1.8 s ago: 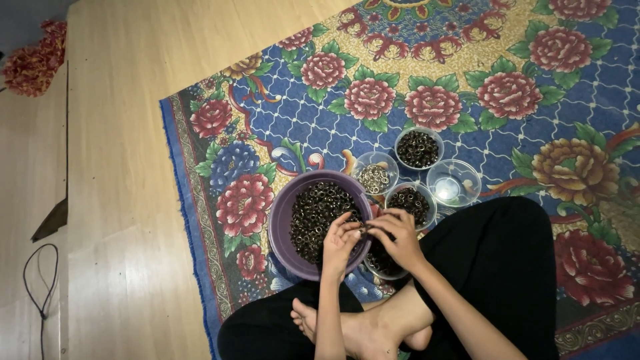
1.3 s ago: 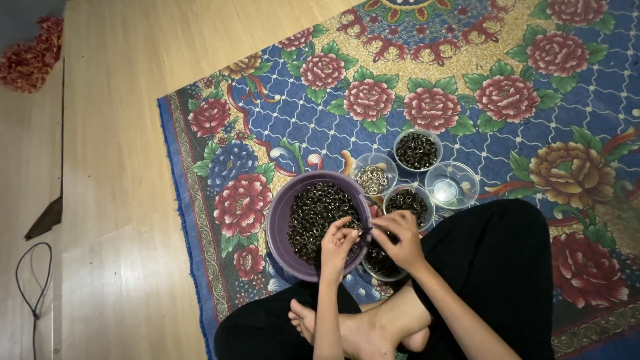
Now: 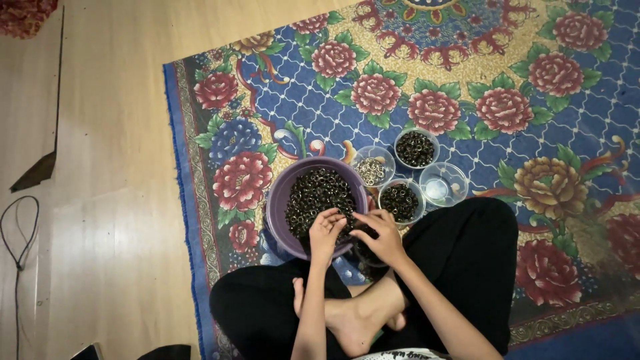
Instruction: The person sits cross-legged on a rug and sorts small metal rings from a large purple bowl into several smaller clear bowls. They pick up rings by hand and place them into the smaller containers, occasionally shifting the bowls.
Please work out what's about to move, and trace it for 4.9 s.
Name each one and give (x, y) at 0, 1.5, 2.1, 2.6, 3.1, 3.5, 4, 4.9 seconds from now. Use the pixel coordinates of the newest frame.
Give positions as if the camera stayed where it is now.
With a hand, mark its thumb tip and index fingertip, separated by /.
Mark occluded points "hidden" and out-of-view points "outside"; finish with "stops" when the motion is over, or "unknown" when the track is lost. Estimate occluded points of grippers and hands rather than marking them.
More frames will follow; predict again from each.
small metal ring: hidden hidden (340, 226) (365, 227) hidden hidden hidden hidden
small metal ring: hidden hidden hidden hidden hidden (352, 227) (366, 230) (364, 234)
left hand: (345, 220)/(337, 209) (339, 226)/(336, 217) (345, 225)/(347, 225) (361, 231)/(363, 225) (350, 231)/(351, 229) (353, 226)/(354, 226) (363, 233)/(364, 228) (365, 233)/(363, 214)
right hand: (352, 232)/(353, 215) (389, 216)/(382, 221) (383, 222)/(377, 219) (371, 233)/(370, 229) (380, 228)/(374, 223) (379, 227)/(373, 223) (370, 232)/(369, 230) (368, 237)/(367, 231)

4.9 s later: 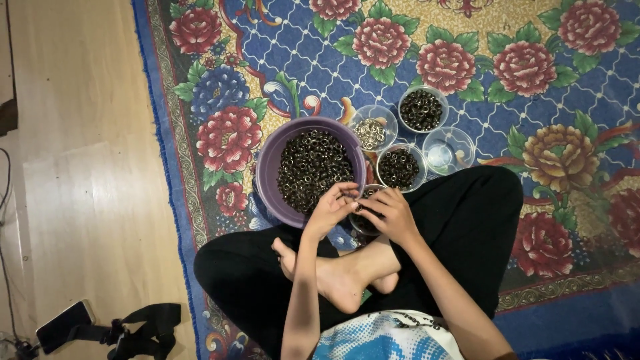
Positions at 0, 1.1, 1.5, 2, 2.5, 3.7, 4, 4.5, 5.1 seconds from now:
small metal ring: hidden (335, 190) (355, 204) (381, 190) hidden hidden hidden hidden hidden
small metal ring: hidden hidden hidden hidden hidden hidden (337, 192) (352, 195) (384, 189)
left hand: (357, 205)/(356, 184) (334, 189)/(337, 185) (354, 201)/(356, 196) (342, 189)/(345, 186) (339, 189)/(342, 186) (326, 189)/(323, 188) (338, 191)/(341, 189) (350, 198)/(352, 194) (336, 193)/(338, 182)
right hand: (359, 209)/(359, 203) (366, 199)/(364, 192) (360, 206)/(360, 197) (383, 188)/(377, 189) (389, 180)/(409, 160) (390, 183)/(392, 171) (360, 197)/(359, 187) (357, 198)/(354, 193) (387, 187)/(383, 188)

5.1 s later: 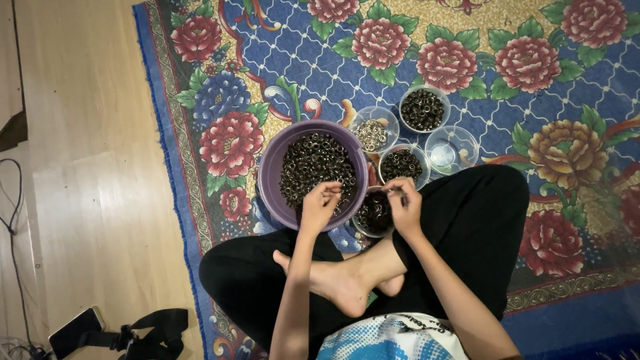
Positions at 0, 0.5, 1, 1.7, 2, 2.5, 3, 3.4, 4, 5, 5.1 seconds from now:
left hand: (339, 195)/(340, 184) (343, 205)/(345, 199) (340, 206)/(341, 202) (344, 201)/(342, 202) (348, 196)/(348, 199) (340, 187)/(341, 184) (331, 195)/(334, 195) (343, 189)/(343, 185) (323, 192)/(320, 184) (353, 201)/(349, 179) (343, 188)/(342, 179)
right hand: (389, 188)/(386, 189) (386, 191)/(375, 201) (381, 191)/(374, 202) (378, 190)/(373, 201) (372, 192)/(368, 188) (364, 195)/(364, 192) (386, 186)/(383, 185) (362, 201)/(362, 189) (376, 197)/(374, 200) (358, 204)/(357, 199) (362, 198)/(361, 197)

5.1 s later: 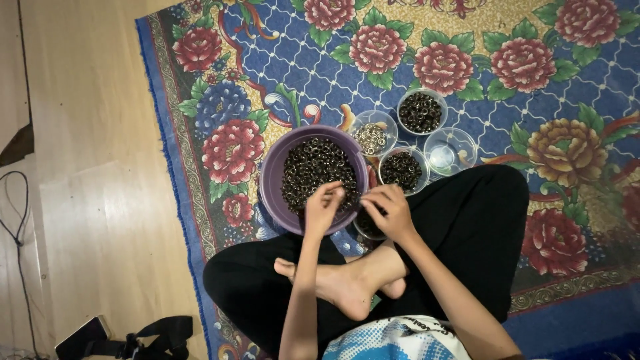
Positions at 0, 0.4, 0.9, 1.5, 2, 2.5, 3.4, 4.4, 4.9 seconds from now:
left hand: (343, 192)/(342, 183) (315, 203)/(318, 200) (318, 195)/(315, 188) (329, 199)/(327, 198) (354, 204)/(356, 201) (323, 201)/(320, 196) (347, 197)/(350, 195) (353, 198)/(353, 199) (326, 204)/(323, 199)
right hand: (362, 201)/(361, 199) (380, 194)/(374, 207) (373, 194)/(369, 204) (370, 195)/(367, 202) (358, 206)/(356, 200) (398, 183)/(407, 168) (357, 206)/(357, 195) (361, 201)/(360, 195) (401, 182)/(409, 168)

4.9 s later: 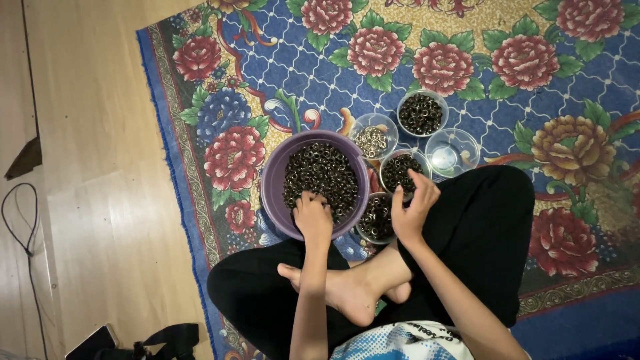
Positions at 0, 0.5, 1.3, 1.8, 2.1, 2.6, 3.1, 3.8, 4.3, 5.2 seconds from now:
small metal ring: hidden hidden hidden (340, 197) (357, 206) (359, 204) (352, 202) (358, 202) hidden hidden
left hand: (328, 209)/(325, 204) (328, 198)/(330, 197) (329, 206)/(326, 204) (343, 197)/(340, 199) (359, 208)/(357, 210) (359, 207)/(358, 209) (353, 202)/(354, 203) (353, 203)/(353, 204) (326, 206)/(324, 200) (339, 202)/(336, 204)
right hand: (402, 186)/(410, 172) (388, 192)/(383, 183) (387, 193)/(380, 184) (367, 202)/(369, 190) (360, 212)/(358, 203) (363, 211)/(361, 203) (373, 199)/(372, 195) (364, 207)/(363, 200) (383, 207)/(388, 220) (372, 201)/(369, 202)

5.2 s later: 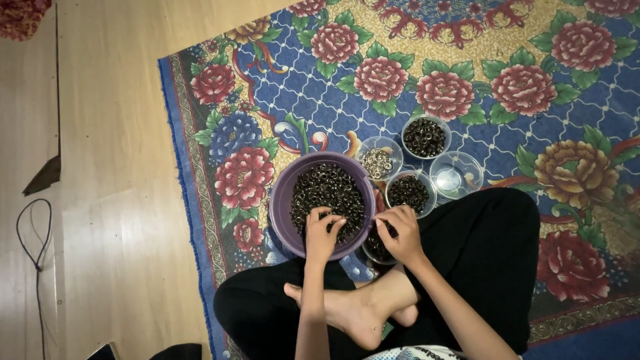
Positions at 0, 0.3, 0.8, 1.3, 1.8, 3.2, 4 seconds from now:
small metal ring: hidden (341, 217) (346, 217) (358, 224) hidden hidden hidden
left hand: (345, 220)/(342, 221) (343, 221)/(341, 220) (348, 218)/(347, 219) (355, 223)/(351, 224) (350, 221)/(348, 221) (360, 223)/(359, 221) (343, 227)/(339, 226)
right hand: (377, 219)/(374, 220) (377, 220)/(373, 220) (370, 223)/(371, 218) (364, 228)/(365, 225) (393, 205)/(402, 193) (365, 223)/(365, 221) (379, 212)/(378, 226)

